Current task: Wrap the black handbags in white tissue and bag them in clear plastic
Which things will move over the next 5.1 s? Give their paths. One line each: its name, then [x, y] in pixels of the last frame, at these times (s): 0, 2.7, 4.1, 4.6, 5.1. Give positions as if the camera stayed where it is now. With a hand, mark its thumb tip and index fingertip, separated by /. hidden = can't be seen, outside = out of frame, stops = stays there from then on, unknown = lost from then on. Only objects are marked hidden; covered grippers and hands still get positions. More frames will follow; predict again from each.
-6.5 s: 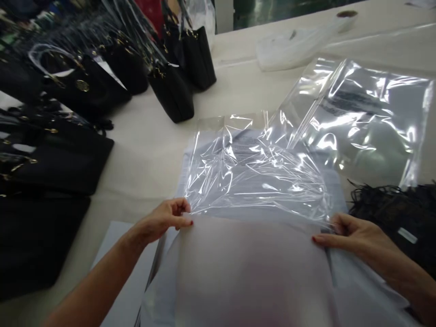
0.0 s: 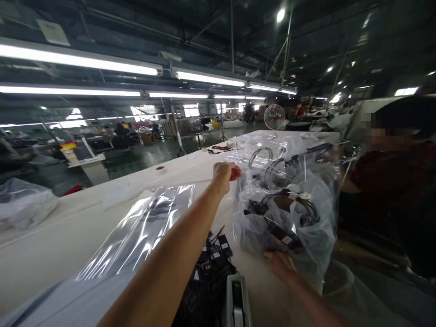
tissue-wrapped handbag: [279, 225] hidden outside stops
clear plastic bag: [283, 202] hidden outside stops
right hand: [271, 259]/[263, 257] outside outside outside outside

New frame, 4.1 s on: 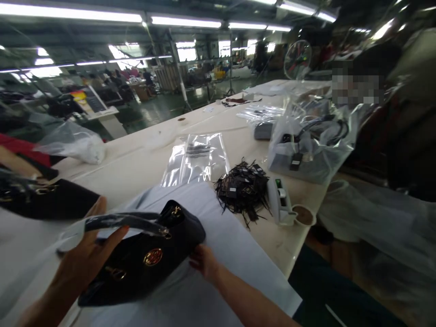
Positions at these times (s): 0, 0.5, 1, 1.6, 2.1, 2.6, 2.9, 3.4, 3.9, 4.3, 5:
black handbag with gold emblem: [146, 259] [149, 256] [153, 252] stops
white tissue sheet: [211, 254] [211, 254] [211, 254] [211, 254] [211, 254] [211, 254] [198, 292] [202, 282] stops
right hand: [194, 246]/[194, 246] [311, 223]/[307, 211] [263, 272]/[273, 279] outside/[210, 319] [216, 323]/[203, 312] outside/[244, 326] [246, 314]/[248, 321] [240, 326]/outside outside outside outside

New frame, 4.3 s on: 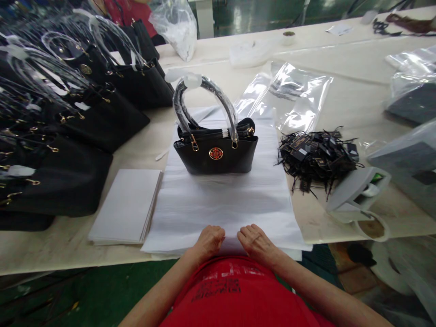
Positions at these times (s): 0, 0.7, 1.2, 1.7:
white tissue sheet: [221, 195] [222, 195] [220, 198] [214, 157]
left hand: [219, 237]/[222, 243] [224, 233]/[222, 242] [215, 159]/[217, 163] [221, 116]/[220, 121]
right hand: [245, 239]/[240, 242] [237, 237]/[230, 233] [243, 242]/[236, 244] [230, 131]/[229, 116]

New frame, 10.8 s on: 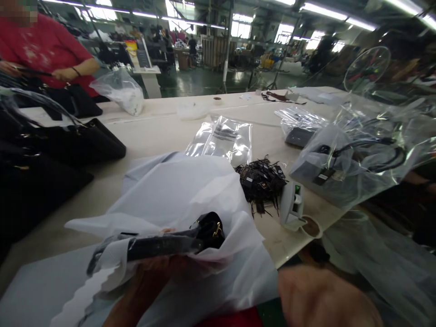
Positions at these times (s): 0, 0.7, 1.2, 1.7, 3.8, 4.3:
black handbag with gold emblem: [170, 254] [179, 253] [180, 251] [176, 246] [163, 248] hidden
white tissue sheet: [198, 268] [202, 257] [197, 261] [199, 248] [207, 251] hidden
left hand: [176, 253]/[184, 244] [176, 255]/[179, 251] [178, 256]/[175, 241] [171, 245]/[170, 227] [175, 272]/[185, 265] unknown
right hand: [284, 297]/[279, 283] [262, 242]/[254, 223] [187, 226]/[174, 225] [189, 294]/[152, 298] unknown

